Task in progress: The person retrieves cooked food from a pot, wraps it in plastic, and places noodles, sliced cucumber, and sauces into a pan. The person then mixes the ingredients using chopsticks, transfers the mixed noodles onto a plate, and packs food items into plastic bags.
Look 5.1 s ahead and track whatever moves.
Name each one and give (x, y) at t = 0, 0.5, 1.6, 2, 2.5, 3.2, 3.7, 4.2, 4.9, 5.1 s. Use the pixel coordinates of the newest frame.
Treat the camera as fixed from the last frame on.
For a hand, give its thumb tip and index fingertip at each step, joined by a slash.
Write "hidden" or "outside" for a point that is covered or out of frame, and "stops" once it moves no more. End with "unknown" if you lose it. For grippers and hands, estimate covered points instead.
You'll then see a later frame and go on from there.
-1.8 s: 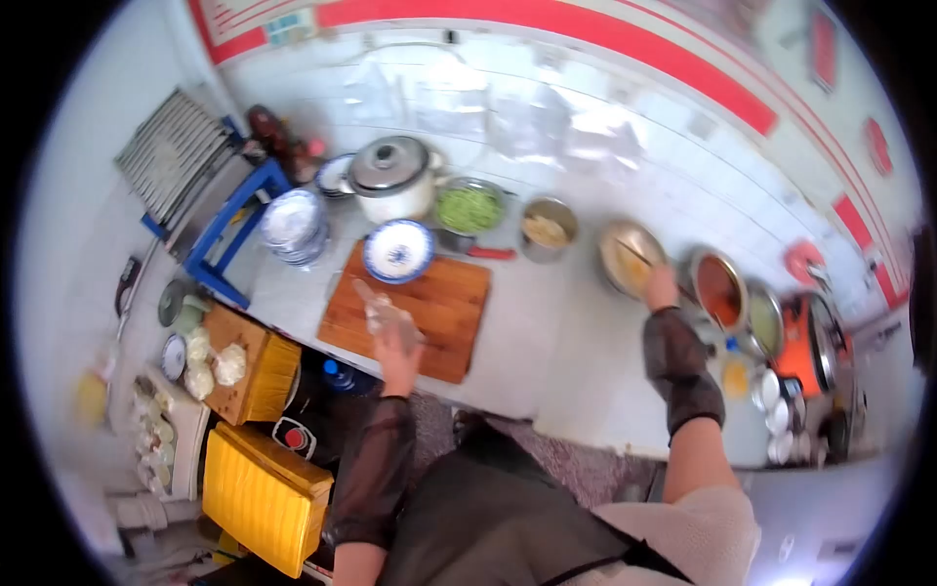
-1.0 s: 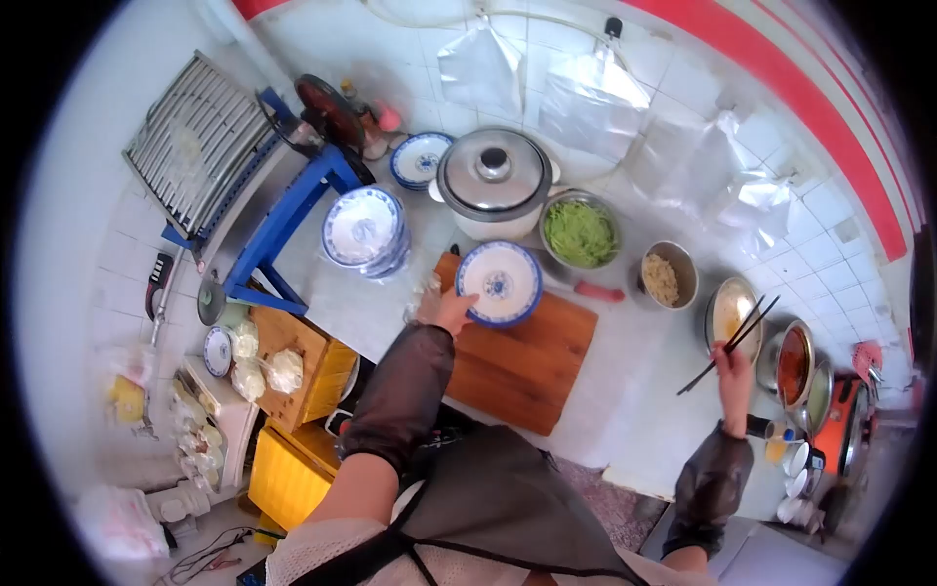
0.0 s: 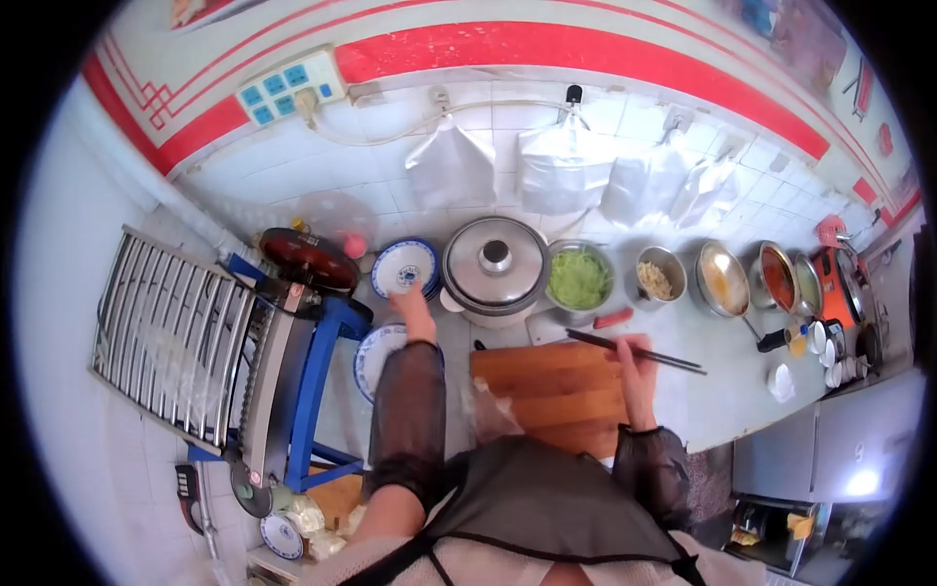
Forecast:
pair of dark chopsticks: (635, 352) (635, 259) (553, 254) (537, 251) (559, 240) (537, 255) (537, 262) (554, 378) (536, 250) (516, 246)
steel pot lid with black knob: (496, 259) (495, 255) (531, 379) (531, 379) (531, 379) (531, 379) (531, 379) (532, 384) (513, 267) (486, 260)
packet of brown noodles: hidden hidden (487, 261) (490, 271) (499, 267) (478, 254) (481, 259) (488, 265) (554, 382) (554, 383)
left hand: (421, 276)/(395, 270) (502, 252)/(491, 235) (513, 343)/(503, 333) (456, 269)/(448, 269) (453, 251)/(448, 253) (475, 264)/(463, 258) (474, 263)/(469, 263) (468, 250)/(462, 247) (544, 370)/(542, 365) (534, 377)/(530, 369)
right hand: (624, 342)/(619, 342) (627, 242)/(617, 243) (540, 238)/(531, 246) (525, 236)/(518, 244) (542, 242)/(539, 254) (525, 242)/(516, 245) (528, 247)/(524, 252) (526, 385)/(530, 368) (511, 257)/(519, 251) (476, 250)/(484, 244)

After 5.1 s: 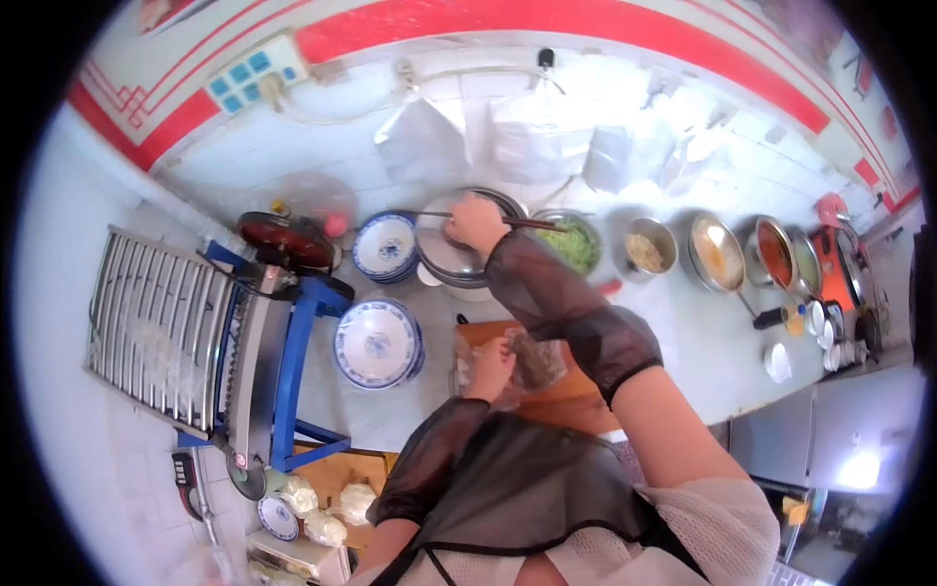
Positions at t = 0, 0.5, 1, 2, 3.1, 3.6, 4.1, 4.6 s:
pair of dark chopsticks: (490, 220) (720, 260) (720, 276) stops
clear plastic glove: hidden (502, 390) (484, 372) (530, 364) hidden hidden hidden hidden
packet of brown noodles: (536, 360) (538, 352) (538, 352) (538, 352) (538, 352) (531, 352) (574, 402) (558, 394)
cleaver with red handle: (562, 295) (562, 295) (562, 295) (562, 295) (562, 295) (579, 293) (595, 352) (576, 362)
left hand: (514, 354)/(511, 345) (497, 370)/(491, 359) (502, 397)/(493, 387) (560, 390)/(558, 388) (593, 388)/(595, 376) (551, 354)/(530, 325) (567, 408)/(573, 383) (552, 413)/(550, 388)
right hand: (449, 225)/(458, 218) (708, 270)/(710, 274) (699, 250)/(698, 244) (570, 376)/(560, 355) (578, 315)/(580, 294) (601, 299)/(600, 292) (604, 380)/(601, 380) (585, 392)/(583, 396)

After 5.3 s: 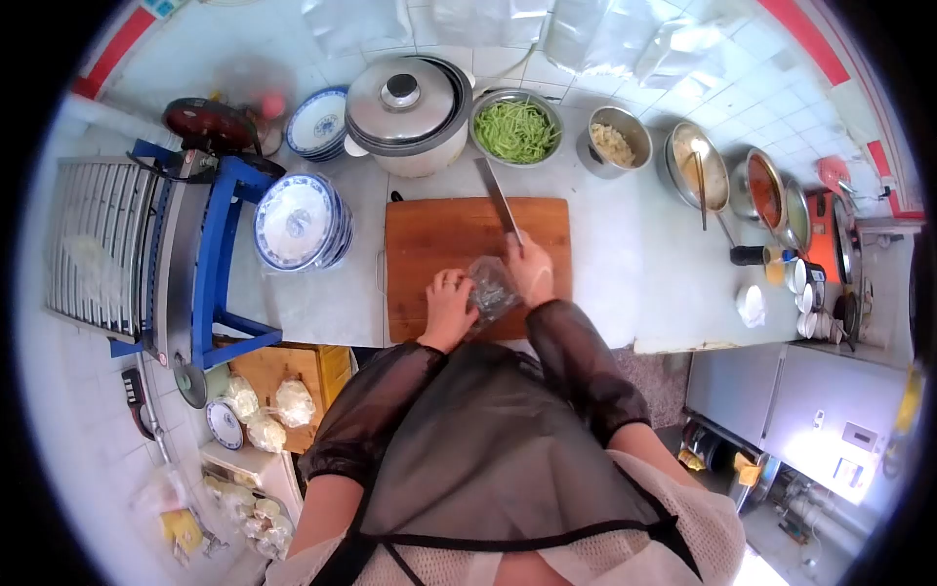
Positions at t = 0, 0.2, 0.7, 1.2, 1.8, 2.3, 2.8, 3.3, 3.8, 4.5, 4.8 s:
packet of brown noodles: (492, 290) (497, 296) (491, 307) (448, 316) (276, 241) (311, 217) (400, 257) (457, 249) (474, 280) (493, 297) (498, 299)
cleaver with red handle: (501, 205) (521, 216) stops
blue-and-white patterned plate: (294, 221) (294, 221) (294, 221) (294, 221) (293, 222) (296, 224) (395, 251) (444, 251) (475, 269) (493, 267) (499, 281)
left hand: (477, 307)/(478, 282) (490, 278)/(496, 267) (478, 296)/(481, 295) (443, 303)/(440, 301) (264, 243)/(244, 241) (274, 251)/(267, 247) (362, 272)/(364, 248) (429, 286)/(419, 256) (467, 296)/(458, 273) (467, 295)/(468, 284) (474, 288)/(474, 272)
right hand: (509, 236)/(513, 231) (530, 248)/(536, 226) (492, 276)/(493, 276) (469, 309)/(456, 290) (306, 229)/(324, 230) (388, 210)/(394, 207) (447, 225)/(434, 229) (493, 283)/(494, 288) (456, 267)/(457, 266) (485, 287)/(485, 285) (525, 270)/(520, 272)

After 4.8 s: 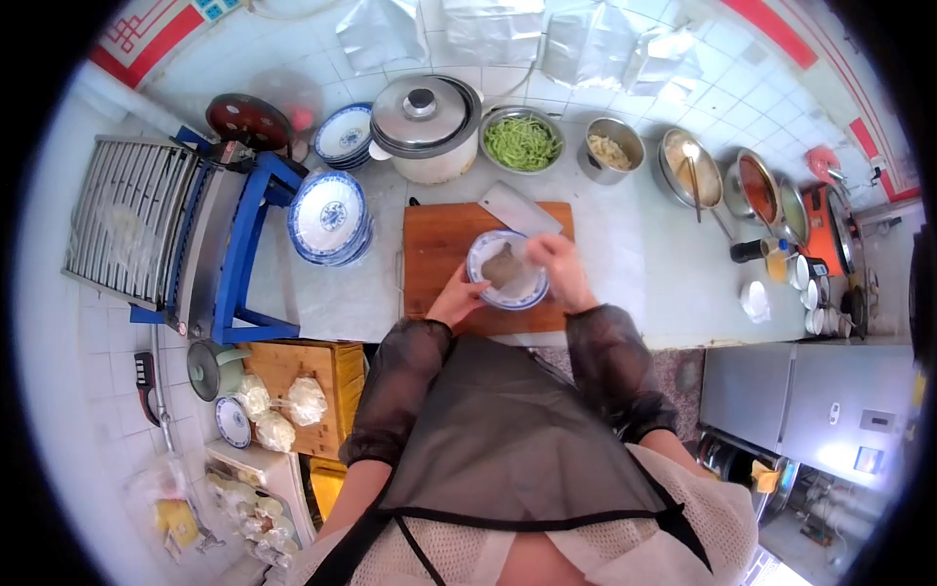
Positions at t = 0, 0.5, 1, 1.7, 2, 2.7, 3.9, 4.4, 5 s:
packet of brown noodles: (507, 268) (506, 277) (491, 276) (506, 273) (517, 266) (479, 264) (506, 274) (501, 275) (493, 279)
left hand: (486, 276)/(486, 264) (471, 276)/(481, 271) (456, 284)/(450, 281) (505, 285)/(496, 255) (543, 267)/(540, 260) (492, 246)/(496, 231) (462, 265)/(461, 256) (465, 301)/(475, 284) (469, 309)/(466, 291)
right hand: (531, 250)/(527, 252) (536, 264)/(538, 256) (526, 275)/(528, 250) (535, 265)/(528, 256) (535, 277)/(536, 242) (500, 254)/(497, 235) (543, 240)/(540, 235) (534, 273)/(525, 264) (534, 275)/(527, 273)

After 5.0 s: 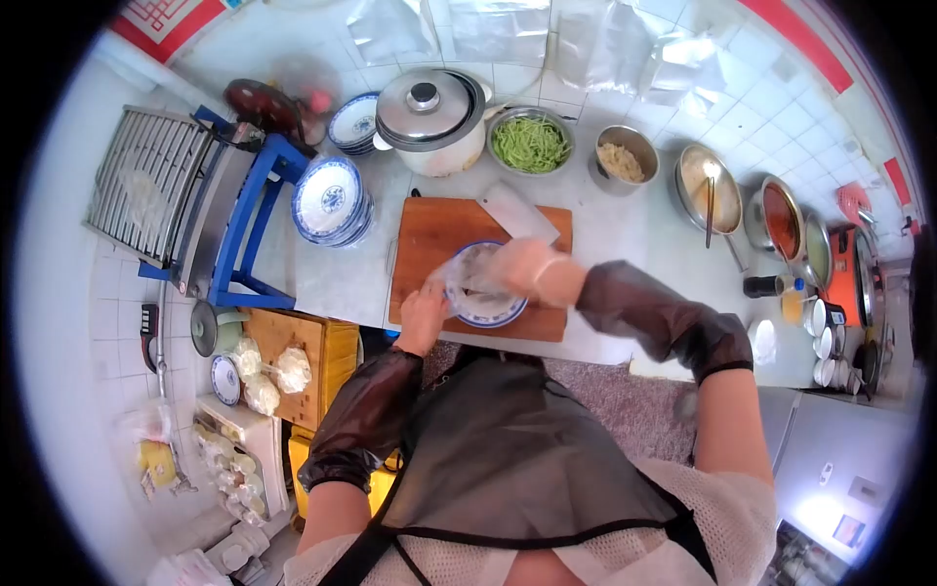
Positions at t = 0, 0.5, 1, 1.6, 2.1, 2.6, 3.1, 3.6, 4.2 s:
pair of dark chopsticks: (710, 212) (710, 212) (710, 212) (710, 212) (710, 212) (710, 212) (749, 179) (733, 231) (732, 261)
packet of brown noodles: (480, 278) (488, 274) (516, 261) (646, 204) (715, 191) (715, 191) (715, 191) (706, 228) (677, 274)
blue-and-white patterned plate: (486, 284) (485, 285) (511, 265) (707, 225) (751, 170) (690, 289) stops
steel pan with handle: (709, 190) (709, 190) (709, 190) (709, 190) (709, 190) (709, 190) (708, 185) (720, 226) (683, 252)
left hand: (444, 304)/(443, 287) (456, 297)/(440, 263) (484, 311)/(499, 300) (663, 215)/(667, 207) (734, 173)/(726, 145) (668, 275)/(656, 282) (737, 224)/(740, 231) (739, 275)/(737, 284) (708, 310)/(706, 320)
right hand: (502, 279)/(496, 276) (514, 262)/(497, 234) (538, 291)/(533, 280) (754, 308)/(752, 296) (741, 348)/(750, 338) (769, 281)/(778, 258) (769, 178)/(762, 180) (761, 231)/(754, 230) (745, 279)/(738, 276)

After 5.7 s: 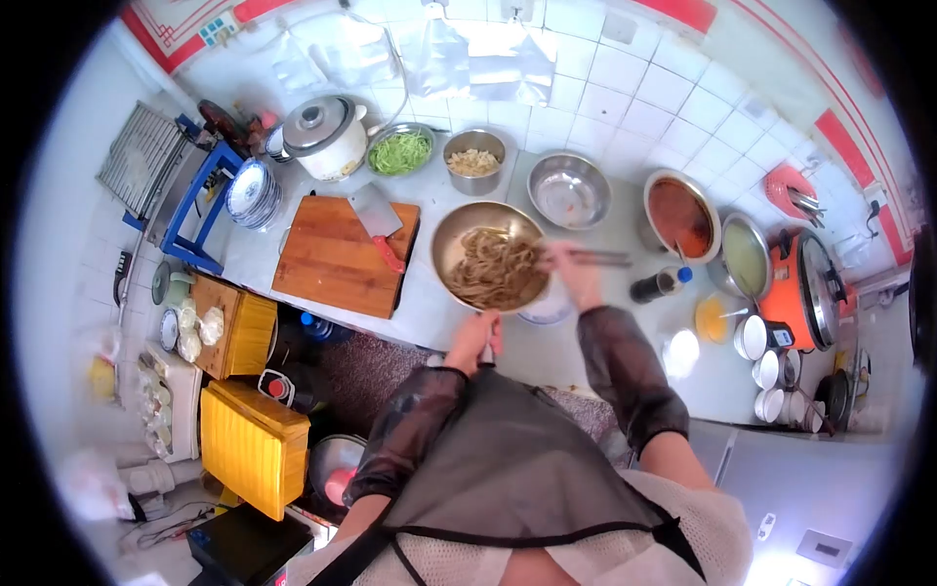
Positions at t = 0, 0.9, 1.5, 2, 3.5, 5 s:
pair of dark chopsticks: (578, 258) (487, 229) (388, 253) stops
packet of brown noodles: (496, 267) (398, 233) (367, 212) (360, 208) (400, 195) (477, 226)
steel pan with handle: (490, 258) (358, 215) (336, 189) (335, 174) (378, 161) (483, 198)
handful of shredded cucumber: hidden hidden hidden (385, 145) (387, 160) (475, 196)
handful of beige food cubes: hidden hidden hidden hidden (469, 139) (507, 197)
left hand: (496, 313)/(497, 327) (372, 267)/(373, 277) (347, 243)/(348, 253) (345, 224)/(346, 232) (381, 215)/(380, 224) (460, 258)/(461, 273)
right hand: (557, 246)/(552, 246) (408, 211)/(409, 211) (394, 135)/(386, 125) (387, 150)/(381, 141) (464, 139)/(469, 134) (655, 271)/(683, 281)

